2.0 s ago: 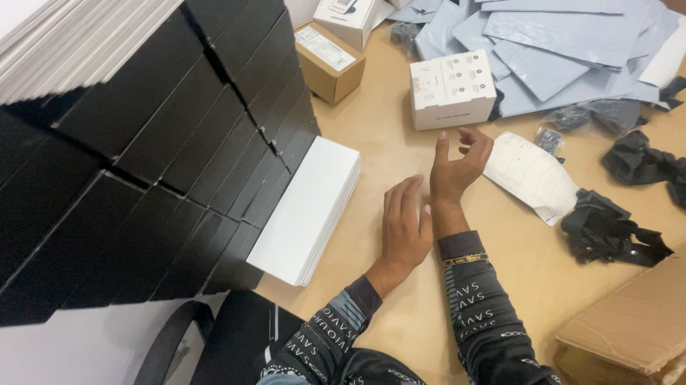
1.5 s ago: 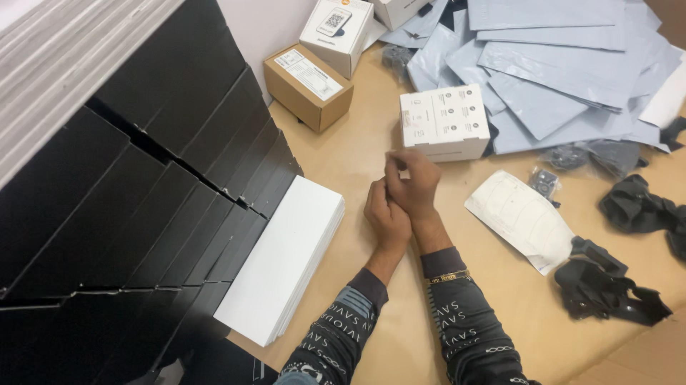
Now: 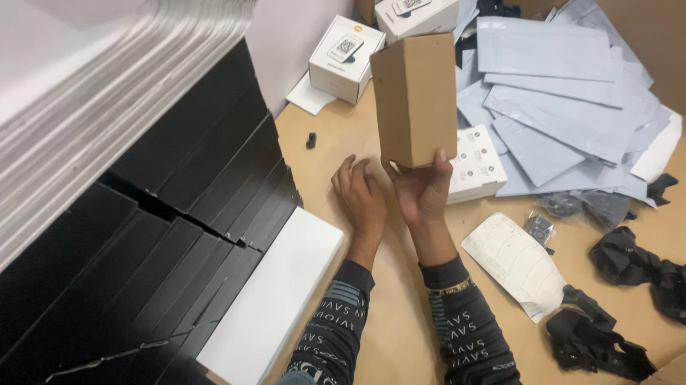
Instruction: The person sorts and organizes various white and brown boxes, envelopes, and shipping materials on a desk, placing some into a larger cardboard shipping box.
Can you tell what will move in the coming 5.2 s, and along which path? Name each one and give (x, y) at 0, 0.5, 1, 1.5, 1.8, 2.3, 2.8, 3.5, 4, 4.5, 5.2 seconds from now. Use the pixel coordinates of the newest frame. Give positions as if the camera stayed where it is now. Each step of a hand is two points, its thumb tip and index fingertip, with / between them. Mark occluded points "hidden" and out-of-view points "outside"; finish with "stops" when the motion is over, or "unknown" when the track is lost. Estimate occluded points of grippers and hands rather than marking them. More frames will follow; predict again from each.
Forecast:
brown cardboard box with white label: (415, 99) (458, 103) (488, 142) (559, 142) (569, 154) (541, 178) (511, 180) stops
white JioVoiceBox box: (346, 59) (346, 59) (346, 59) (346, 59) (346, 59) (346, 59) (346, 59) (346, 59) (369, 101) (377, 118) (377, 118)
small bunch of white cards: (309, 96) (309, 96) (309, 96) (309, 96) (309, 96) (309, 96) (309, 96) (309, 96) (309, 96) (309, 96) (323, 83)
small black plastic knob: (311, 140) (319, 140) (367, 141) (408, 142) (414, 143) stops
left hand: (367, 174)/(368, 160) (372, 159)/(344, 135) (379, 154)/(345, 137) (416, 153)/(418, 138) (410, 154)/(416, 127) (403, 141)/(407, 131) (389, 142)/(393, 136) (365, 149)/(349, 138) (357, 150)/(341, 136) (361, 154)/(354, 131) (340, 146)/(302, 145)
right hand: (443, 155)/(420, 133) (480, 146)/(491, 131) (487, 187)/(527, 143) (551, 179)/(609, 152) (547, 185)/(605, 157) (538, 184)/(593, 171) (485, 141)/(516, 122) (316, 105)/(315, 64) (394, 137)/(386, 128) (364, 100)/(327, 66) (348, 88)/(326, 86)

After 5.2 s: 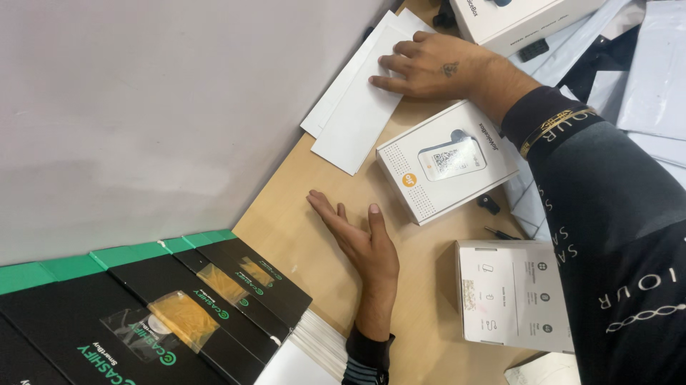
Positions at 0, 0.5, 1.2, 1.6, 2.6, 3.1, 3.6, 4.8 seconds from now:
small bunch of white cards: (362, 94) (349, 100) (376, 110) outside outside outside outside outside
left hand: (372, 205)/(311, 196) (371, 217)/(317, 200) (377, 233)/(316, 236) outside/(386, 369) outside outside outside outside
right hand: (410, 77)/(372, 71) (393, 112)/(348, 72) (394, 78)/(389, 64) outside outside outside outside outside

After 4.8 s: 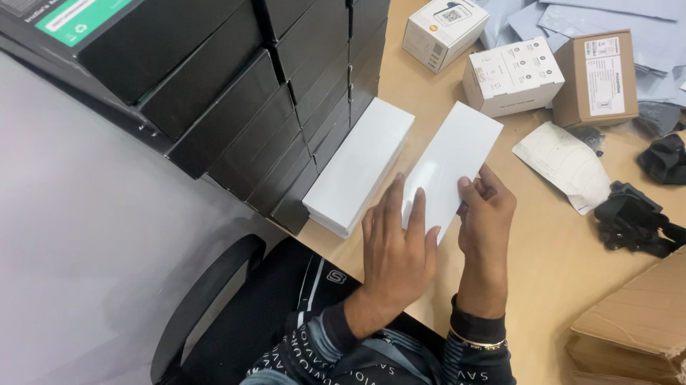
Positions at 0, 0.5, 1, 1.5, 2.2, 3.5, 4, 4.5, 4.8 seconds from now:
white JioVoiceBox box: (513, 77) (513, 77) (513, 77) (513, 77) (513, 77) (527, 41) (472, 57) (444, 65) (419, 69)
small bunch of white cards: (450, 171) (355, 166) (362, 170) (350, 170) (337, 175) stops
left hand: (436, 231)/(417, 191) (363, 219)/(364, 192) (367, 230)/(352, 193) (356, 219)/(355, 196) (462, 205)/(469, 191) (497, 88)/(481, 73) (482, 89)/(427, 88) (481, 82)/(465, 56) (464, 74)/(454, 53)
right hand: (463, 179)/(466, 160) (375, 171)/(395, 158) (439, 125)/(417, 110) (414, 117)/(392, 117) (504, 147)/(514, 149) (497, 76)/(556, 55) (483, 80)/(495, 61) (490, 76)/(471, 86) (454, 72)/(448, 63)

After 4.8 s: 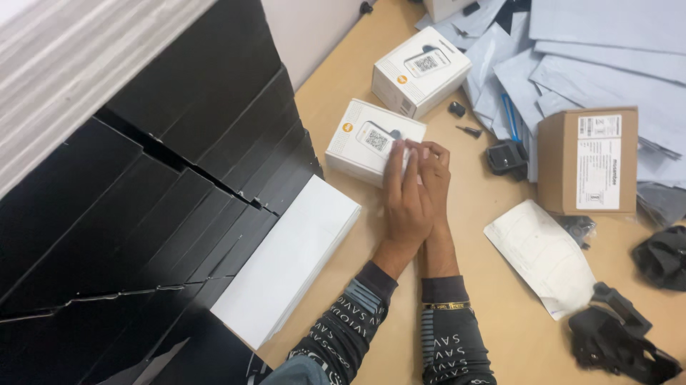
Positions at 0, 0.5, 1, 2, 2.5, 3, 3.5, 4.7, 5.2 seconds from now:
white JioVoiceBox box: (373, 142) (287, 103) (280, 107) stops
white JioVoiceBox box: (421, 72) (421, 72) (421, 72) (360, 86) (312, 61) stops
white JioVoiceBox box: (448, 7) (448, 7) (448, 7) (448, 7) (448, 7) (448, 7) (448, 7) outside outside
left hand: (418, 174)/(407, 145) (366, 139)/(346, 117) (380, 135)/(333, 112) (385, 137)/(347, 111) (383, 133)/(349, 116) (422, 106)/(413, 84) (430, 92)/(431, 69) (416, 11)/(389, 14) (421, 54)/(395, 48)
right hand: (414, 154)/(409, 138) (339, 128)/(331, 97) (344, 104)/(350, 81) (393, 97)/(394, 73) (345, 82)/(357, 51) (412, 63)/(424, 49) (435, 40)/(439, 34) outside outside

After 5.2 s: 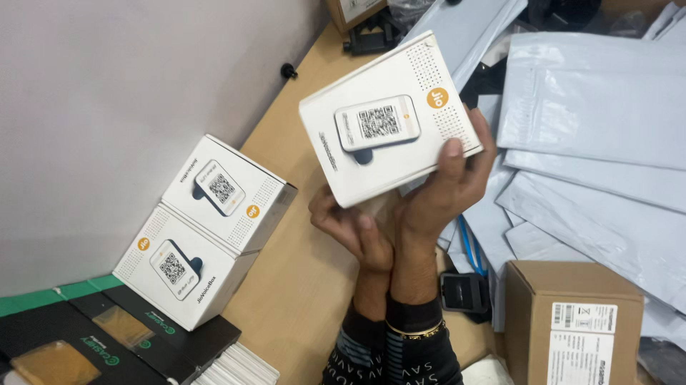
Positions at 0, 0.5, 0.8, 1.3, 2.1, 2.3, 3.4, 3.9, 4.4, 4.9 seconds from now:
white JioVoiceBox box: (388, 120) (168, 249) (130, 271) (153, 279) stops
brown cardboard box with white label: (356, 12) (356, 12) (356, 12) (356, 12) (356, 12) (356, 12) (359, 48) (203, 173) (226, 205) (226, 205)
left hand: (363, 216)/(330, 193) (287, 285)/(259, 281) (261, 287)/(208, 293) (422, 256)/(440, 234) (403, 168)/(408, 147) (388, 107)/(390, 84) (340, 159)/(294, 133) (301, 232)/(314, 202) (403, 285)/(415, 264) outside/(524, 363)
right hand: (451, 142)/(467, 115) (201, 226)/(194, 193) (172, 269)/(160, 234) (424, 262)/(431, 247) (426, 133)/(444, 117) (400, 69)/(416, 61) (378, 98)/(408, 51) (223, 240)/(233, 156) (388, 287)/(427, 248) outside

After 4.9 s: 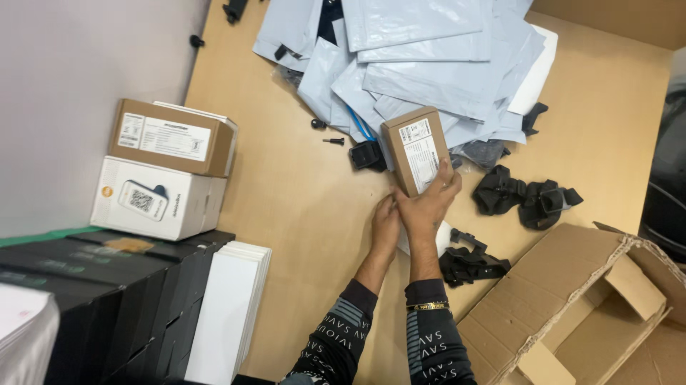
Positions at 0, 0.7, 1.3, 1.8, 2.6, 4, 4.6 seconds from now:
brown cardboard box with white label: (418, 152) (245, 170) (86, 182) (318, 365) stops
brown cardboard box with white label: (171, 138) (171, 138) (171, 138) (129, 151) (212, 209) hidden hidden
creased white paper slip: (442, 237) (442, 237) (442, 237) (442, 237) (421, 264) (400, 324) (412, 373)
left hand: (398, 200)/(398, 190) (280, 198)/(291, 193) (205, 204)/(208, 180) (236, 202)/(247, 188) (417, 303)/(422, 290) (400, 339)/(406, 328) outside
right hand: (396, 185)/(447, 159) (266, 221)/(276, 165) (149, 186)/(144, 125) (153, 191)/(161, 145) (436, 344)/(454, 338) (402, 350)/(411, 355) outside

